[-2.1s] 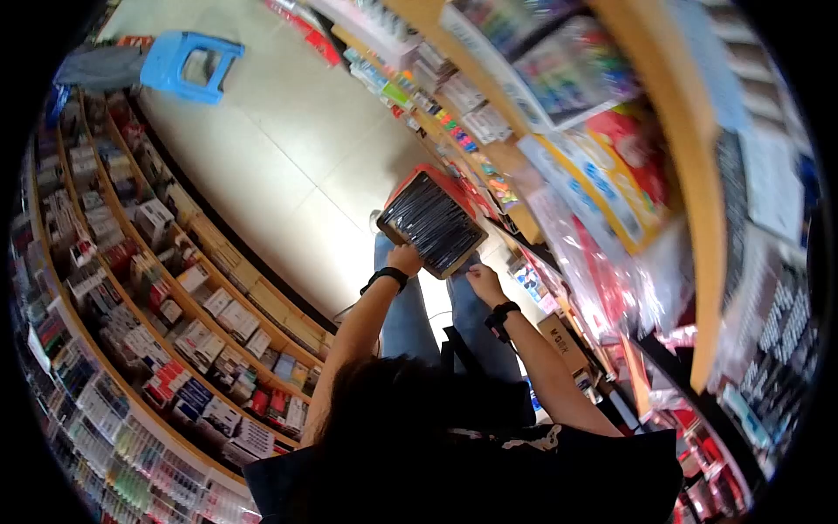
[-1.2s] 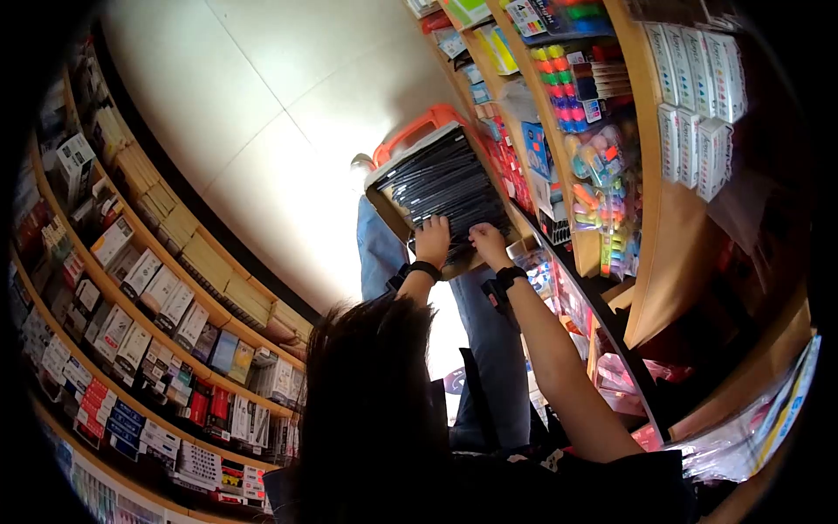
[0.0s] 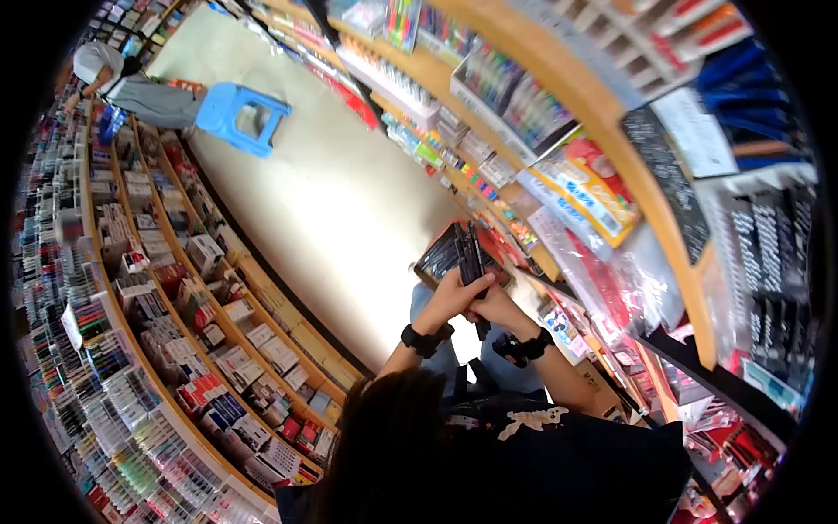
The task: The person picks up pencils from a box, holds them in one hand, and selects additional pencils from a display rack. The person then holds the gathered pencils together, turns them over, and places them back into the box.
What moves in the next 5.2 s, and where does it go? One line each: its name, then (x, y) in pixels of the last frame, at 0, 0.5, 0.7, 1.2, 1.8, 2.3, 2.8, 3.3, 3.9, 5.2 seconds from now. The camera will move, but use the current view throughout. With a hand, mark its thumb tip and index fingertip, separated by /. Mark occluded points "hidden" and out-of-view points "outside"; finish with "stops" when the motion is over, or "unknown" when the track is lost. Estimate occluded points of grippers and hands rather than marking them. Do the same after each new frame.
bunch of dark gray pencils: (471, 272) (565, 359) (633, 414) (665, 442) (669, 454) (674, 440) (678, 437) (679, 441) (653, 436) (691, 342)
left hand: (491, 275)/(488, 272) (598, 362)/(582, 373) (648, 415)/(637, 419) (672, 455)/(664, 454) (677, 465)/(669, 457) (679, 452)/(674, 444) (685, 451)/(679, 441) (689, 439)/(664, 451) (658, 443)/(643, 440) (724, 328)/(701, 350)
right hand: (459, 296)/(458, 287) (610, 371)/(608, 339) (671, 412)/(672, 399) (705, 422)/(700, 417) (719, 435)/(704, 436) (726, 424)/(711, 420) (725, 411)/(721, 400) (743, 426)/(760, 403) (713, 460)/(718, 445) unknown

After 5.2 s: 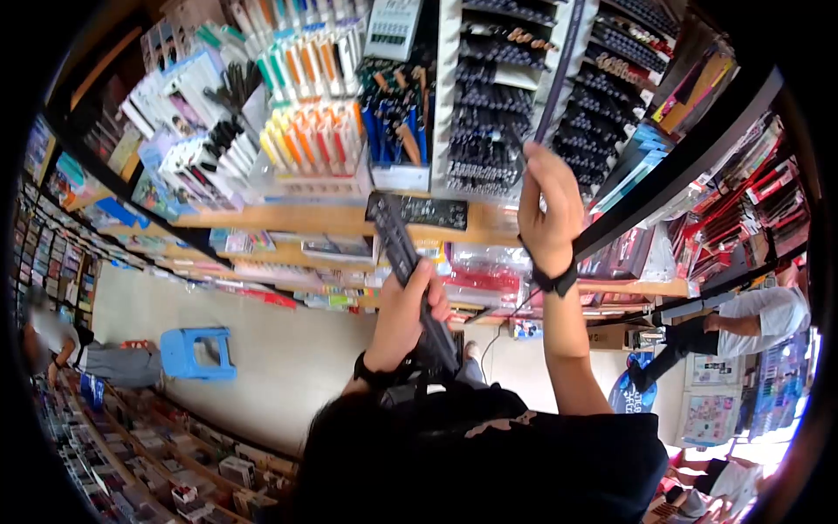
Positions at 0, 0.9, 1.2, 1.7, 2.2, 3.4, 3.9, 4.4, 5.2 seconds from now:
bunch of dark gray pencils: (412, 280) (462, 283) (474, 296) (481, 301) (482, 301) (469, 297) (483, 296) (493, 300) (493, 299)
dark gray pencil: hidden (472, 270) (489, 279) (505, 279) (507, 278) (632, 219) hidden hidden hidden
left hand: (425, 258)/(430, 275) (487, 278)/(487, 281) (499, 292)/(503, 299) (507, 292)/(515, 291) (508, 289)/(514, 287) (489, 279)/(495, 277) (505, 277)/(512, 275) (517, 281)/(521, 286) (516, 280)/(520, 286)
right hand: (527, 169)/(534, 159) (477, 227)/(465, 209) (489, 235)/(475, 222) (509, 234)/(497, 234) (514, 229)/(498, 215) (637, 233)/(663, 240) (580, 181)/(590, 162) (508, 261)/(505, 251) (513, 249)/(499, 254)

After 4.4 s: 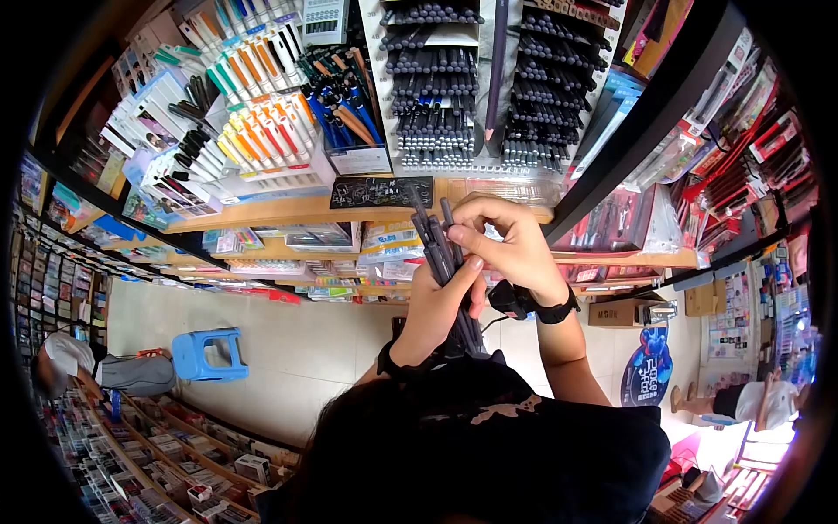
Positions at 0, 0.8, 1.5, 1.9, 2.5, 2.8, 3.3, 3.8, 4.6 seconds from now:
bunch of dark gray pencils: (449, 279) (445, 278) (436, 274) (430, 282) (421, 276) (425, 278) (428, 282) (433, 271) (426, 279)
dark gray pencil: (461, 272) (463, 272) (462, 253) (472, 220) (489, 192) (498, 194) (514, 198) (532, 212) hidden
left hand: (474, 256)/(481, 262) (468, 254)/(478, 261) (458, 251)/(473, 249) (447, 248)/(457, 246) (434, 243)/(445, 245) (432, 243)/(443, 245) (439, 246)/(447, 248) (447, 239)/(452, 237) (442, 244)/(451, 244)
right hand: (456, 234)/(453, 224) (461, 220)/(448, 227) (478, 186)/(467, 176) (503, 154)/(496, 132) (541, 125)/(539, 99) (553, 132)/(554, 108) (569, 148)/(575, 120) (576, 179)/(589, 149) unknown

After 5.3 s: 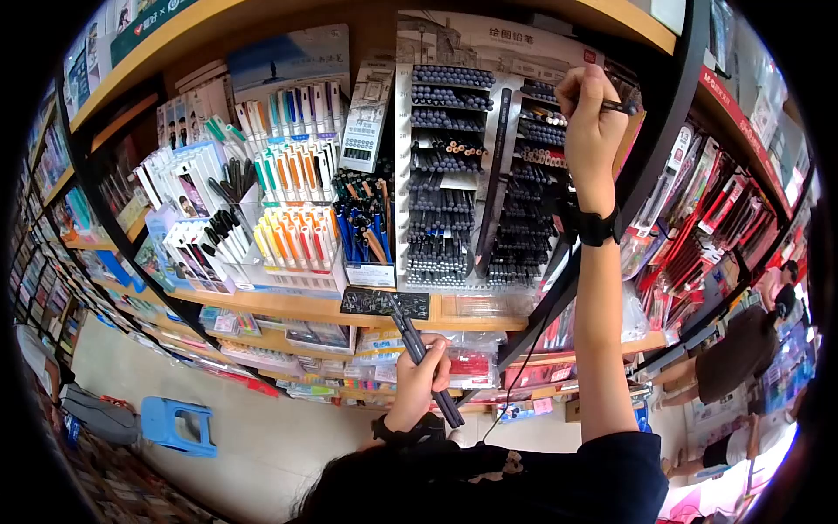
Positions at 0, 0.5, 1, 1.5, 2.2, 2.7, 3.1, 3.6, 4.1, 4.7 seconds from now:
bunch of dark gray pencils: (426, 362) (378, 354) (314, 402) (295, 432) (367, 403) (422, 382) (423, 385) (418, 385) (403, 379) (399, 370)
dark gray pencil: (606, 103) (546, 258) hidden hidden hidden hidden hidden hidden hidden hidden
dark gray pencil: hidden hidden hidden hidden hidden (436, 392) (438, 391) (446, 373) (452, 372) (471, 241)
left hand: (439, 339)/(445, 341) (388, 334)/(395, 335) (317, 384)/(324, 385) (296, 420)/(304, 421) (386, 397)/(383, 406) (442, 378)/(445, 394) (446, 378)/(448, 383) (438, 378)/(443, 381) (423, 373)/(433, 376) (407, 361)/(415, 362)
right hand: (587, 68)/(563, 87) (569, 252)/(539, 222) (407, 432)/(409, 432) (397, 436)/(405, 442) (377, 385)/(376, 380) (445, 365)/(443, 364) (446, 360)/(445, 363) (462, 341)/(451, 336) (485, 342)/(480, 337) (475, 253)/(474, 241)

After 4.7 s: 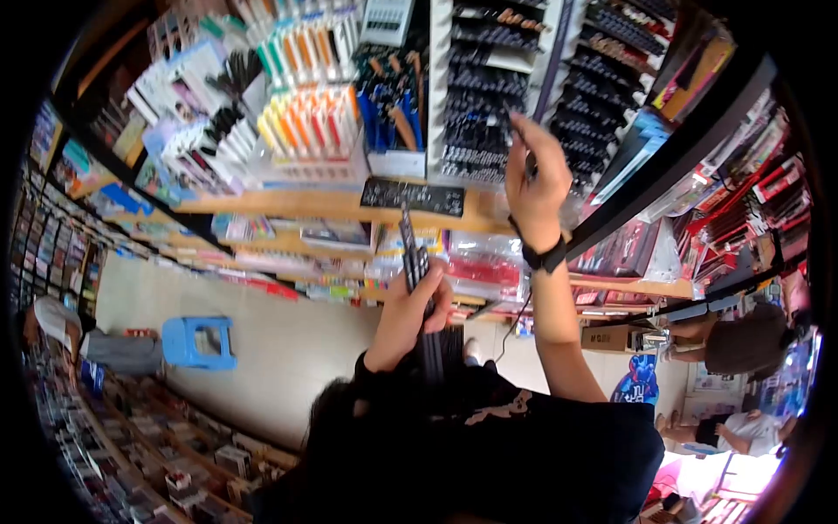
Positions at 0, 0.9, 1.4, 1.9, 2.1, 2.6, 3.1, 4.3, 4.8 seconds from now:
bunch of dark gray pencils: (422, 288) (423, 305) (430, 314) (434, 311) (434, 311) (443, 312) (454, 320) (459, 332) (458, 329)
dark gray pencil: hidden (435, 322) (570, 230) (630, 213) (622, 196) hidden hidden hidden hidden
dark gray pencil: hidden hidden hidden hidden hidden hidden (453, 282) (554, 186) hidden
left hand: (432, 277)/(442, 279) (454, 291)/(457, 302) (448, 296)/(460, 294) (452, 294)/(462, 294) (452, 293)/(462, 293) (466, 294)/(478, 291) (481, 304)/(491, 302) stops
right hand: (521, 152)/(523, 137) (445, 277)/(446, 268) (621, 210)/(618, 196) (644, 241)/(661, 240) (631, 222)/(642, 217) (573, 165)/(582, 153) (459, 238)/(450, 221) (599, 177)/(616, 163) (587, 178)/(599, 162)

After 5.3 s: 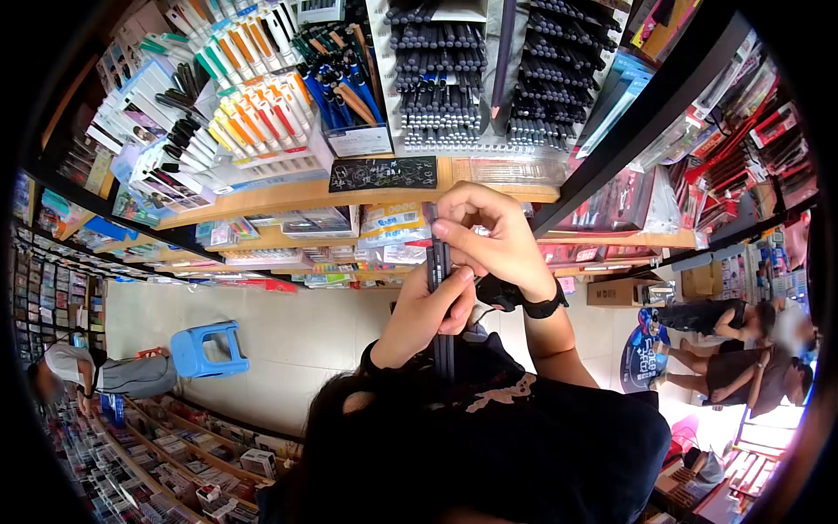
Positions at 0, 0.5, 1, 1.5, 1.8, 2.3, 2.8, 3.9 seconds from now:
bunch of dark gray pencils: (440, 293) (443, 305) (452, 313) (450, 309) (448, 302) (447, 310) (427, 309) (409, 300)
dark gray pencil: hidden (445, 282) (641, 178) hidden hidden hidden hidden hidden
dark gray pencil: hidden hidden hidden hidden hidden (510, 245) (473, 90) hidden
left hand: (466, 267)/(480, 270) (468, 272)/(484, 275) (479, 292)/(491, 294) (476, 277)/(491, 280) (471, 270)/(483, 280) (472, 276)/(493, 278) (449, 272)/(471, 276) (430, 257)/(459, 256)
right hand: (442, 225)/(441, 225) (452, 220)/(445, 216) (681, 204)/(691, 196) (569, 105)/(579, 92) (494, 201)/(498, 187) (563, 178)/(552, 172) (483, 123)/(490, 103) (444, 213)/(427, 202)

